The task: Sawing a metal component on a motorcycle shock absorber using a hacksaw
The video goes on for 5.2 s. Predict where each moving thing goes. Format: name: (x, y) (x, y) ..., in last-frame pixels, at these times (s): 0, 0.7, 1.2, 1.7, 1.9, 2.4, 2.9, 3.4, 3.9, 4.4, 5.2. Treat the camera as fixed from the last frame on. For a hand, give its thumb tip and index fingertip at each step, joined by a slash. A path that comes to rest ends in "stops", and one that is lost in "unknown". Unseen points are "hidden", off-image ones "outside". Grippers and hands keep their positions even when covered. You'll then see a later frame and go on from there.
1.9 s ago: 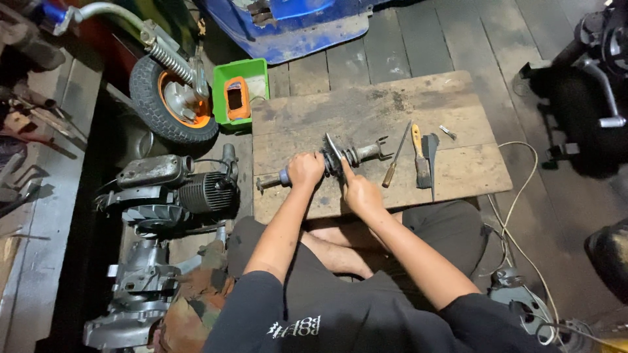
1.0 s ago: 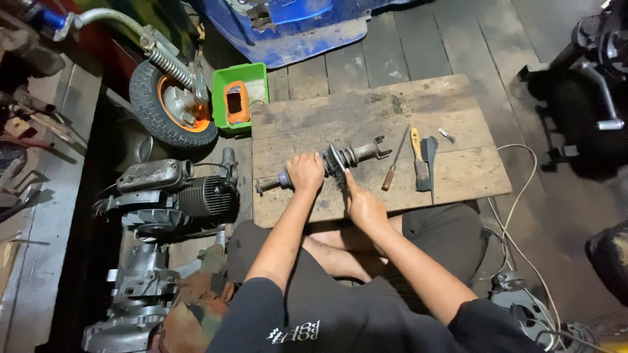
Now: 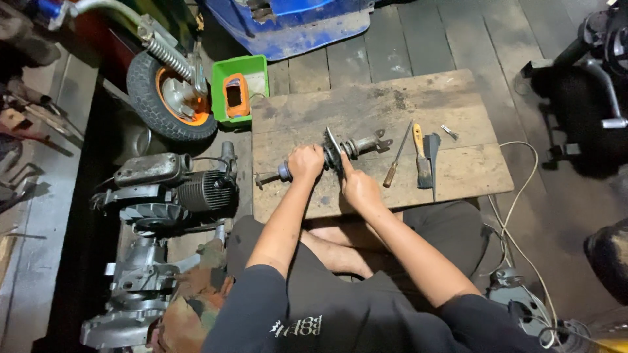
wire brush: (335, 145) (335, 145) (334, 145) (337, 147) (339, 154) (337, 149) (338, 147) (336, 146) (338, 152) (341, 157) (334, 145)
right hand: (347, 181)/(343, 155) (347, 182)/(344, 156) (347, 178)/(343, 154) (349, 181)/(346, 155) (353, 192)/(350, 166) (350, 185)/(347, 160) (350, 183)/(347, 158) (349, 180)/(345, 155) (352, 188)/(348, 162) (357, 195)/(352, 169) (348, 180)/(345, 154)

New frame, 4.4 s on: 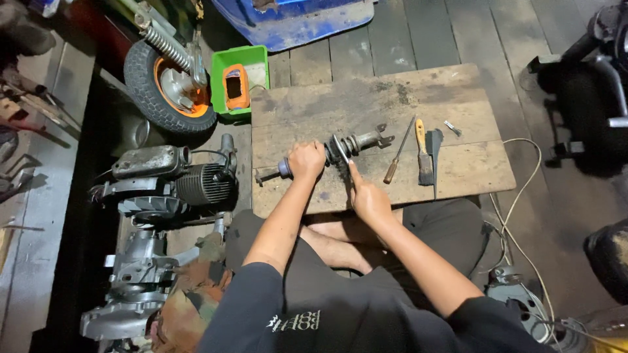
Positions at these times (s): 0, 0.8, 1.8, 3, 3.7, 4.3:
wire brush: (341, 152) (333, 140) (343, 158) (339, 148) (338, 144) (340, 149)
right hand: (355, 191)/(352, 164) (347, 175)/(344, 149) (357, 197)/(353, 170) (352, 187)/(350, 159) (351, 180)/(348, 154) (353, 186)/(350, 161)

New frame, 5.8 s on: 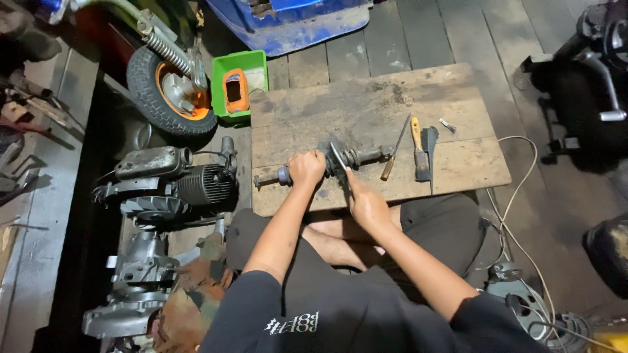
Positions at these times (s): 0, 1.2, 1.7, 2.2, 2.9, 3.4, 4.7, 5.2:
wire brush: (338, 159) (340, 162) (337, 155) (337, 154) (335, 151) (337, 151) (374, 143) (372, 143)
left hand: (318, 153)/(316, 162) (317, 153)/(316, 163) (317, 152)/(316, 164) (316, 150)/(315, 155) (316, 149)/(314, 155) (317, 147)/(313, 155) (318, 148)/(312, 156) (335, 158)/(325, 149)
right hand: (351, 195)/(346, 168) (354, 198)/(350, 173) (351, 192)/(348, 167) (351, 190)/(347, 163) (350, 187)/(346, 161) (349, 187)/(346, 161) (376, 181)/(378, 155) (379, 181)/(379, 154)

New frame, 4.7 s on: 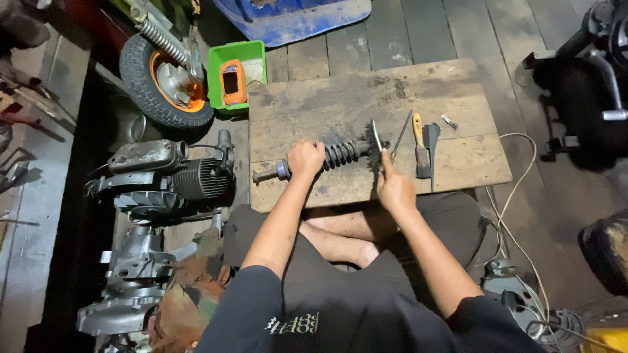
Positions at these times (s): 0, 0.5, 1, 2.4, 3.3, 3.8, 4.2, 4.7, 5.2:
wire brush: (376, 139) (374, 139) (373, 138) (361, 148) (364, 147) (364, 151) (364, 152) (369, 145) (370, 137)
left hand: (318, 143)/(312, 150) (335, 154)/(326, 144) (354, 141)/(346, 143) (341, 136)/(335, 144) stops
right hand: (377, 178)/(380, 151) (381, 178)/(380, 151) (380, 176)/(380, 149) (370, 186)/(370, 159) (372, 184)/(373, 159) (374, 190)/(372, 163) (374, 189)/(373, 164) (375, 182)/(376, 157) (376, 172)/(379, 149)

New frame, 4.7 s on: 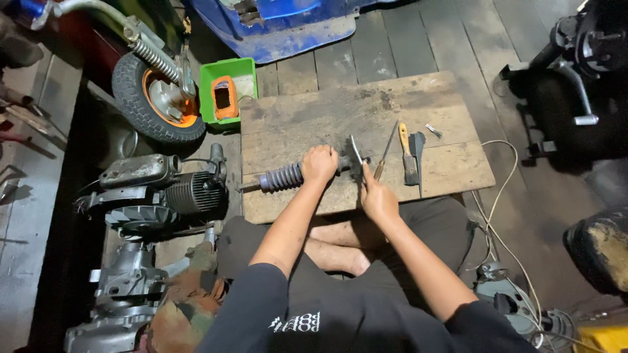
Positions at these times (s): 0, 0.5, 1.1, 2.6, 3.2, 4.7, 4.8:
right hand: (364, 188)/(364, 165) (364, 179)/(366, 157) (364, 180)/(365, 156) (371, 197)/(370, 171) (372, 200)/(371, 175) (364, 183)/(363, 159) (365, 188)/(365, 164)

